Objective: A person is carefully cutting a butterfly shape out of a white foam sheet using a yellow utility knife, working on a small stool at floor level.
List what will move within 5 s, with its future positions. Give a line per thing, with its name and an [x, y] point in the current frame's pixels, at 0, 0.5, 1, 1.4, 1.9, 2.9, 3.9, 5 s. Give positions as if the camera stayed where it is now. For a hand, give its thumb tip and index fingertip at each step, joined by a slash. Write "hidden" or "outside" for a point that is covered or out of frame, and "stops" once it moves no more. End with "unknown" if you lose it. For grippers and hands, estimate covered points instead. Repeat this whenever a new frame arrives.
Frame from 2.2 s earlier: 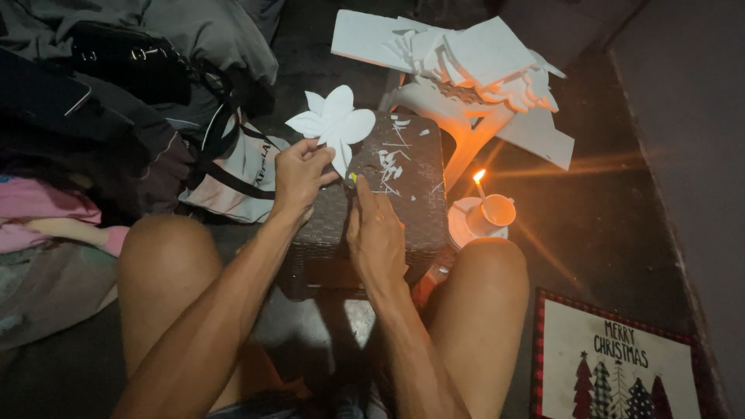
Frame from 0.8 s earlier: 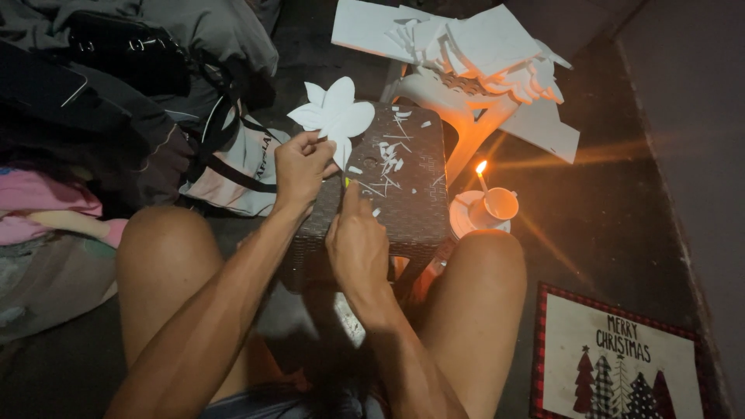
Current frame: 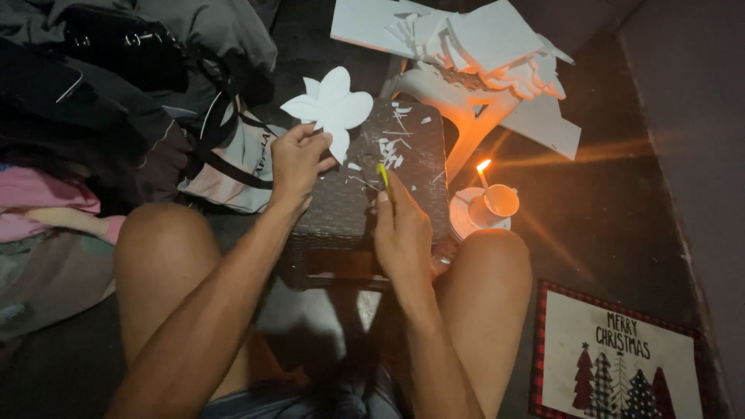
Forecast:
white foam butterfly: [333, 111] [340, 117] [344, 121] [346, 122] [346, 122] [332, 112] [333, 115] [322, 113]
yellow utility knife: [383, 176] [373, 173] [375, 176] [373, 178] [372, 177] [354, 190] [353, 172] [358, 179]
left hand: [330, 134]/[328, 126] [332, 140]/[333, 133] [334, 143]/[335, 137] [336, 147]/[338, 138] [337, 146]/[338, 138] [329, 136]/[328, 127] [332, 139]/[330, 131] [323, 141]/[321, 132]
right hand: [384, 202]/[385, 174] [377, 192]/[372, 176] [379, 195]/[373, 177] [377, 196]/[374, 178] [374, 193]/[375, 177] [355, 206]/[348, 192] [354, 195]/[358, 170] [352, 214]/[364, 176]

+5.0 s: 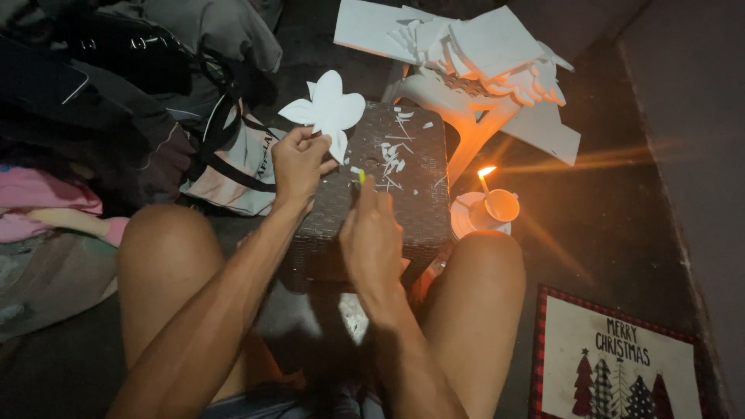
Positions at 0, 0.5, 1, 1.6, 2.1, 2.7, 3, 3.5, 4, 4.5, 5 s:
white foam butterfly: [327, 113] [359, 123] [375, 158] [377, 137] [377, 140] [360, 139] [344, 130] [348, 136] stops
yellow utility knife: [362, 179] [422, 171] [422, 169] [422, 168] [422, 171] [416, 169] [400, 169] [367, 170] [363, 172] [359, 171] [350, 177]
left hand: [327, 140]/[325, 132] [337, 147]/[342, 134] [347, 159]/[365, 133] [354, 154]/[355, 148] [351, 154]/[351, 144] [356, 156]/[354, 155] [348, 145]/[346, 146] [354, 154]/[349, 157] [351, 158]/[349, 163] [351, 156]/[347, 163] [348, 154]/[347, 157]
right hand: [355, 214]/[368, 176] [395, 173]/[401, 169] [406, 169]/[409, 174] [408, 167]/[410, 171] [401, 172]/[410, 171] [406, 168]/[402, 171] [400, 172]/[385, 172] [366, 183]/[357, 182] [362, 185]/[353, 187] [359, 187]/[347, 188] [350, 188]/[337, 188]

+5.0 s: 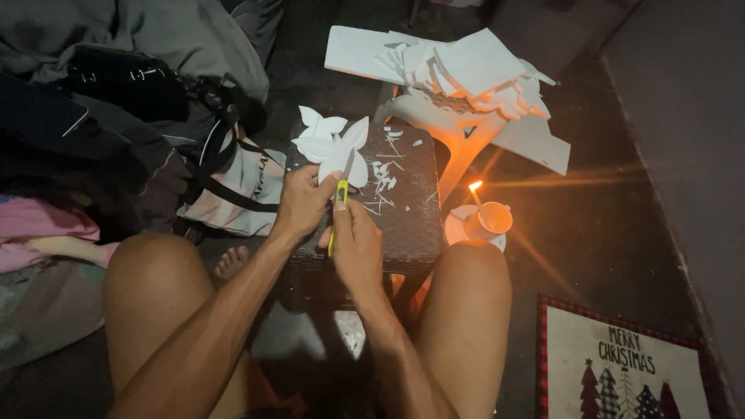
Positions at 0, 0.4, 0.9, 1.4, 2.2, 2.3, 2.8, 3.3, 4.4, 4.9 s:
right hand: [341, 208]/[329, 208] [340, 208]/[329, 205] [339, 208]/[325, 205] [349, 211]/[344, 194] [338, 210]/[342, 187] [340, 208]/[339, 189] [344, 205]/[333, 194] [329, 222]/[326, 202] [344, 215]/[340, 186] [336, 219]/[333, 190]

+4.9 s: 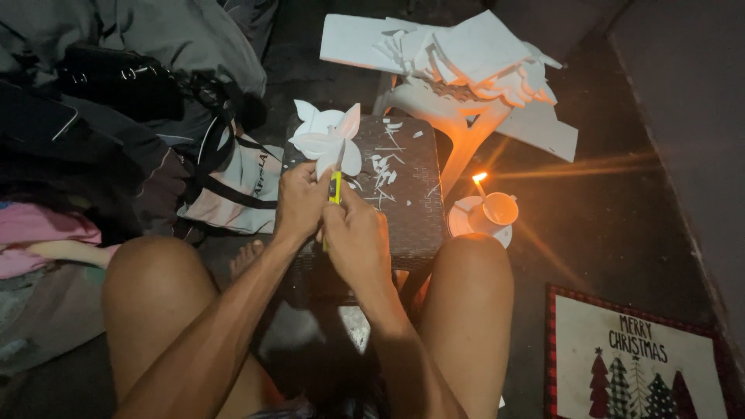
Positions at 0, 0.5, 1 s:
yellow utility knife: [335, 189] [358, 177] [357, 172]
right hand: [330, 213]/[328, 184] [356, 196]/[360, 167] [359, 190]/[356, 172]

